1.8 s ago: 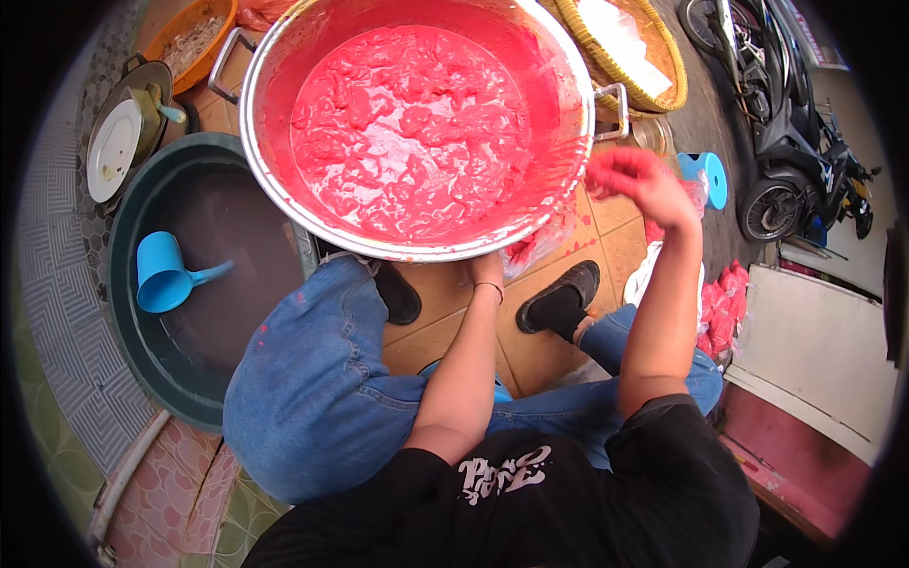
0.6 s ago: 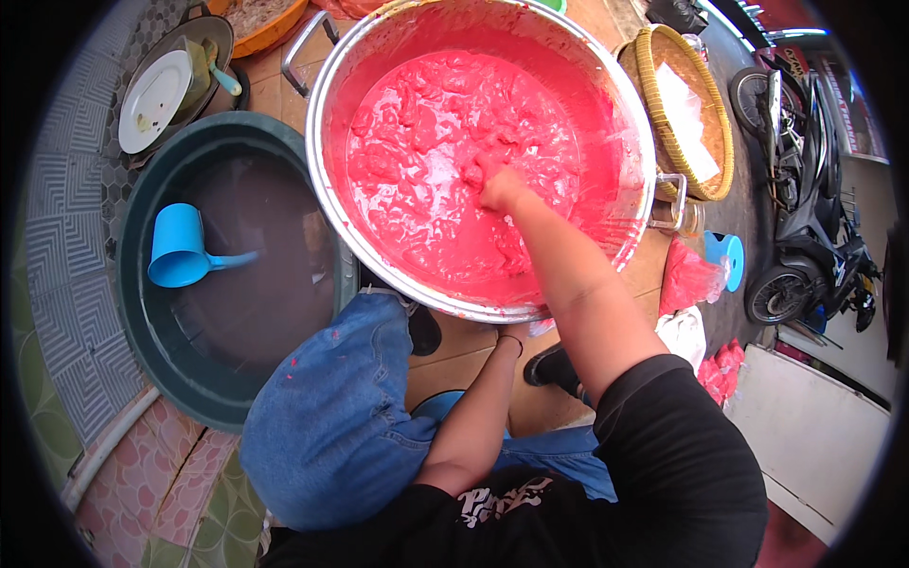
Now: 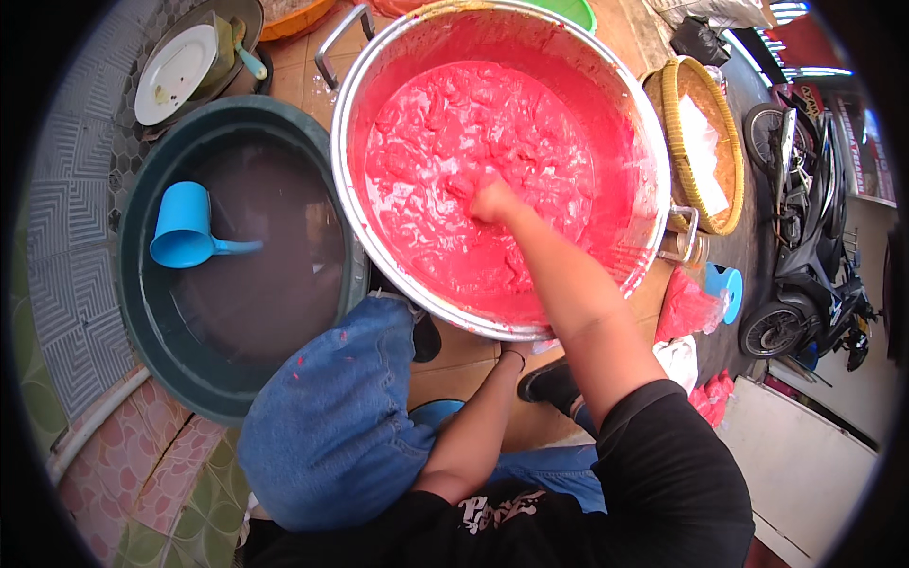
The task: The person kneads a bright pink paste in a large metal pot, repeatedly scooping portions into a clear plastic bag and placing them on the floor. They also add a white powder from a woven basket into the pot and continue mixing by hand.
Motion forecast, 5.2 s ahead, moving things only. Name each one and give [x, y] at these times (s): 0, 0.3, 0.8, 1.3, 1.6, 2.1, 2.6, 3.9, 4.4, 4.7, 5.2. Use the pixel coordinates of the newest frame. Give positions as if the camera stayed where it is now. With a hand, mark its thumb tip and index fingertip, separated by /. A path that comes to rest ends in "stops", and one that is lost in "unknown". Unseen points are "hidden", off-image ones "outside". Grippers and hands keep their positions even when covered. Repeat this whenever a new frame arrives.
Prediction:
clear plastic bag: [544, 345] [564, 338] [565, 328] [563, 314] [555, 319] [544, 312] [554, 336] [565, 339] [559, 314] [569, 321] [559, 328]
handful of pink-coated chunks: hidden [504, 206] [578, 209] [669, 284] [610, 315] [558, 316] hidden hidden hidden hidden hidden
handful of pink-coated chunks: hidden hidden hidden hidden hidden hidden hidden [519, 205] [664, 271] [640, 332] [559, 320]
left hand: [537, 317]/[528, 309] [538, 315]/[529, 308] [536, 311]/[530, 305] [536, 295]/[520, 286] [542, 292]/[538, 285] [521, 285]/[512, 277] [545, 316]/[531, 301] [542, 318]/[533, 313] [527, 295]/[522, 292] [543, 297]/[529, 287] [556, 296]/[538, 286]
right hand: [474, 206]/[468, 189] [516, 201]/[516, 202] [598, 207]/[591, 173] [682, 285]/[681, 255] [615, 316]/[622, 302] [571, 312]/[567, 302] [547, 231]/[551, 232] [519, 199]/[515, 200] [687, 264]/[669, 249] [656, 321]/[642, 313] [575, 306]/[567, 302]

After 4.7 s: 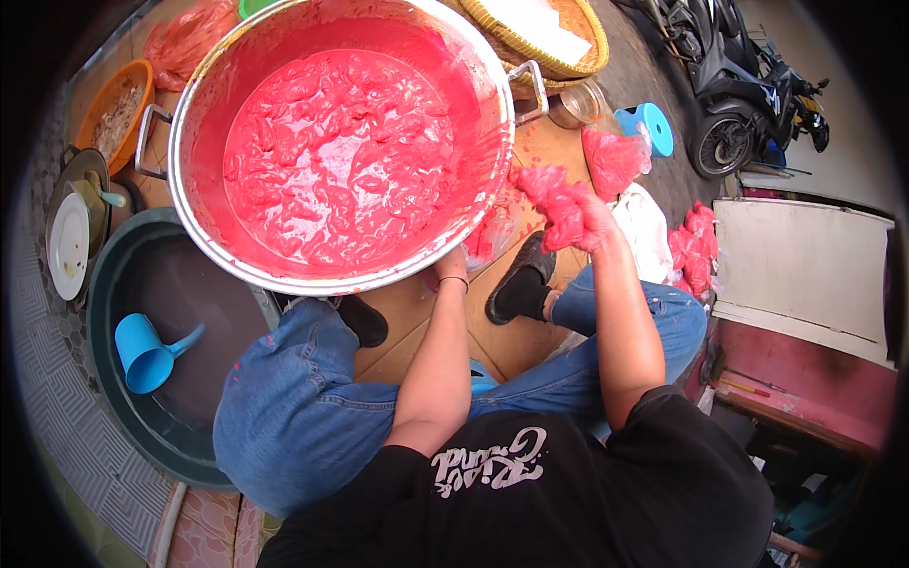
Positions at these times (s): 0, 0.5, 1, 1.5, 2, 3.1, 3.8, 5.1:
handful of pink-coated chunks: [554, 202] [484, 236] hidden hidden hidden hidden hidden hidden
right hand: [563, 183]/[546, 183] [490, 214]/[482, 216] [418, 102]/[409, 110] [399, 170]/[398, 164] [347, 128]/[346, 131] [346, 149]/[352, 147] [316, 195]/[319, 179] [575, 173]/[550, 169]

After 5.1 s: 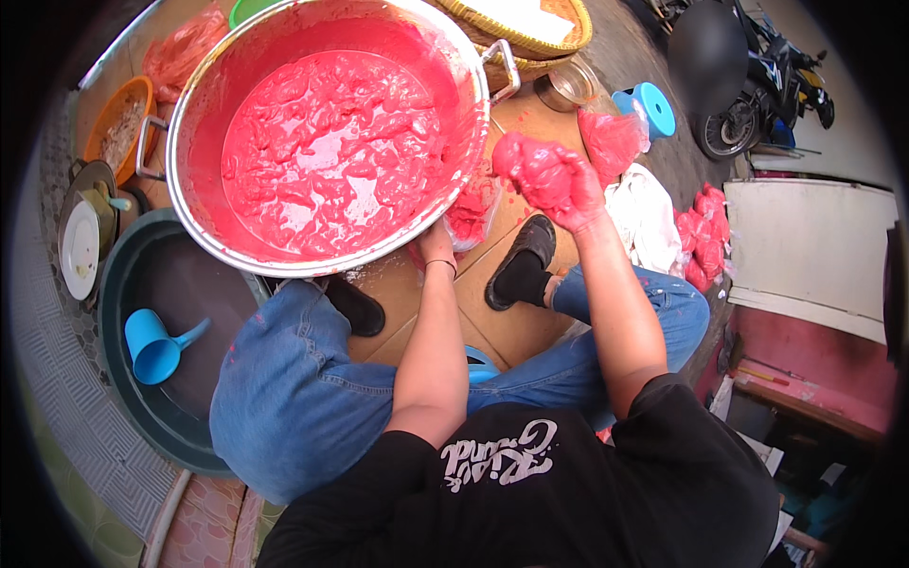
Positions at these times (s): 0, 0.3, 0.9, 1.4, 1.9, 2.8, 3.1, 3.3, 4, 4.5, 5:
clear plastic bag: [472, 210] [466, 221] [482, 219] [487, 243] [488, 248] [469, 212] [454, 210] [438, 213] [449, 204] [447, 221] [461, 214]
handful of pink-coated chunks: [537, 170] [472, 208] hidden hidden hidden hidden hidden hidden hidden hidden hidden
handful of pink-coated chunks: hidden hidden hidden hidden hidden [410, 110] [435, 131] [424, 128] [503, 148] [445, 213] [437, 208]
left hand: [437, 206]/[428, 204] [440, 205]/[441, 204] [438, 225]/[427, 224] [460, 241]/[456, 242] [462, 243]/[456, 241] [441, 211]/[425, 209] [430, 211]/[421, 212] [418, 214]/[404, 216] [418, 215]/[408, 214] [424, 215]/[422, 211] [401, 238]/[391, 241]
right hand: [558, 148]/[532, 147] [467, 197]/[455, 201] [404, 74]/[398, 79] [389, 131]/[388, 128] [386, 111]/[390, 112] [390, 75]/[373, 94] [421, 95]/[401, 108] [420, 88]/[390, 102] [502, 122]/[480, 125] [430, 195]/[422, 200] [427, 221]/[423, 220]

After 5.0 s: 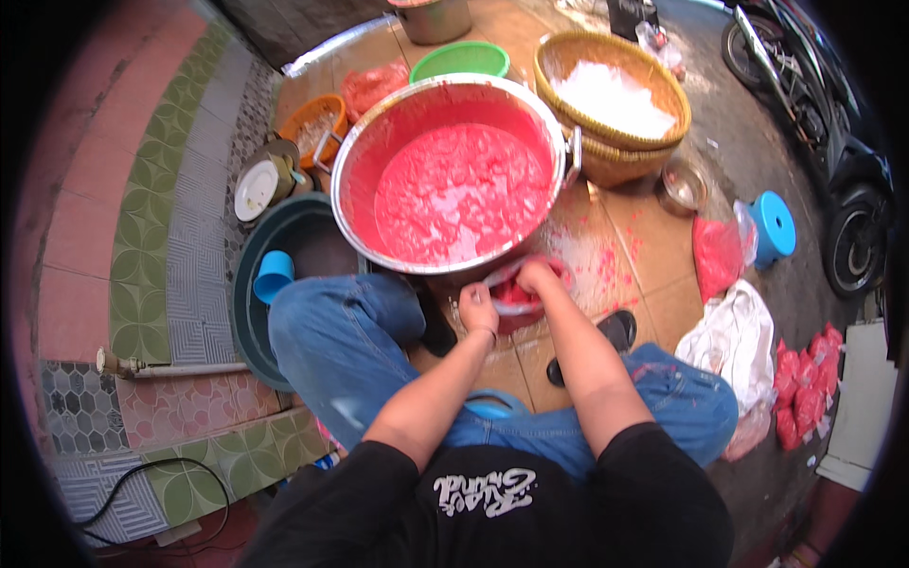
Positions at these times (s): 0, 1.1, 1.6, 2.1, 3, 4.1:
clear plastic bag: [520, 294] [498, 302] [498, 302] [498, 302] [498, 302] [503, 311]
handful of pink-coated chunks: hidden hidden hidden hidden [495, 165] [487, 306]
left hand: [464, 300]/[459, 302] [458, 330]/[462, 317] [451, 340]/[463, 321] [456, 347]/[469, 330] [478, 374]/[475, 348] [473, 289]/[474, 293]
right hand: [502, 300]/[501, 299] [483, 203]/[492, 197] [495, 188]/[500, 182] [495, 194]/[503, 194] [493, 156]/[492, 151] [500, 320]/[496, 316]

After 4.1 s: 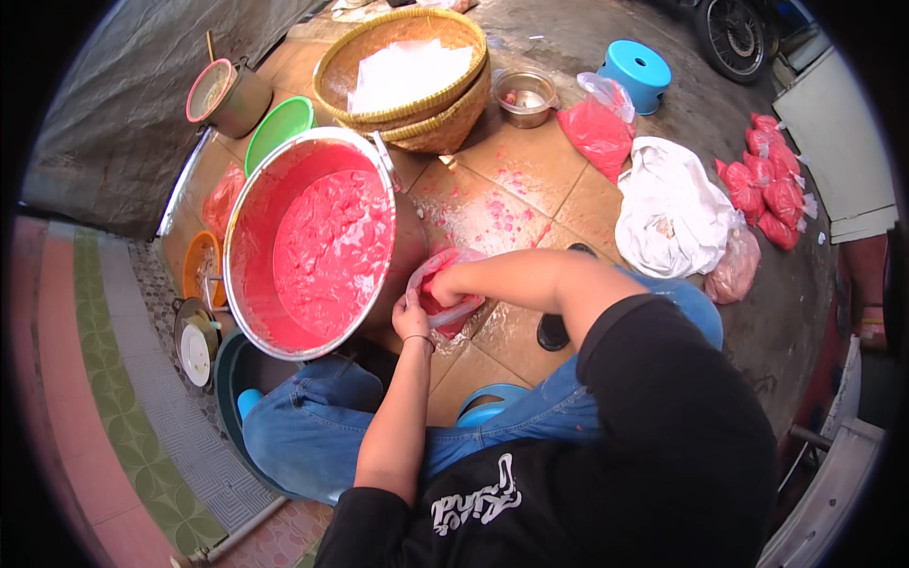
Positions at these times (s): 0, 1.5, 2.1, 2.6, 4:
clear plastic bag: [447, 294] [596, 141] [611, 173] [676, 165] [666, 166]
left hand: [411, 288]/[415, 291] [565, 130]/[565, 137] [607, 129]/[612, 133] [671, 117]/[676, 118] [363, 102]/[343, 107]
right hand: [452, 302]/[448, 298] [669, 76]/[660, 70] [752, 88]/[744, 80] [788, 108]/[777, 95] [523, 162]/[525, 169]

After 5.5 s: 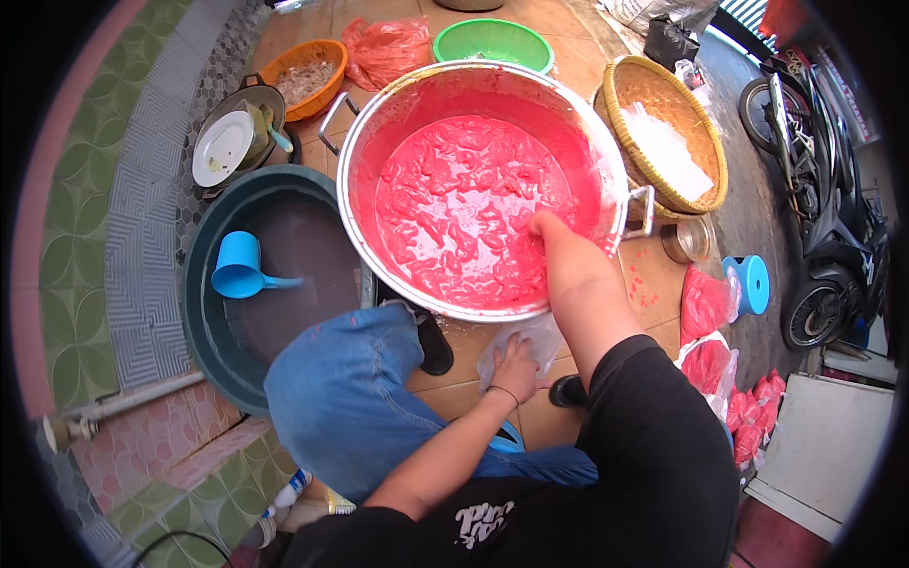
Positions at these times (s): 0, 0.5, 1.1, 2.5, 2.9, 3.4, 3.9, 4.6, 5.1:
clear plastic bag: [520, 352] [511, 359] [496, 364] [505, 368] [517, 363] [531, 349] [528, 342] [497, 343] [520, 352]
handful of pink-coated chunks: hidden hidden hidden hidden [480, 264] [521, 232] [580, 300] [492, 333] [519, 338]
left hand: [534, 377]/[529, 370] [517, 356]/[521, 336] [504, 359]/[500, 347] [514, 364]/[509, 346] [517, 363]/[512, 347] [518, 332]/[512, 335] [507, 320]/[508, 324] [465, 326]/[468, 332] [510, 355]/[486, 336]
right hand: [523, 226]/[526, 224] [524, 190]/[531, 191] [503, 225]/[503, 220] [491, 274]/[492, 269] [483, 264]/[489, 253] [550, 232]/[537, 212] [603, 302]/[586, 283] [497, 334]/[495, 332] [518, 339]/[515, 337]

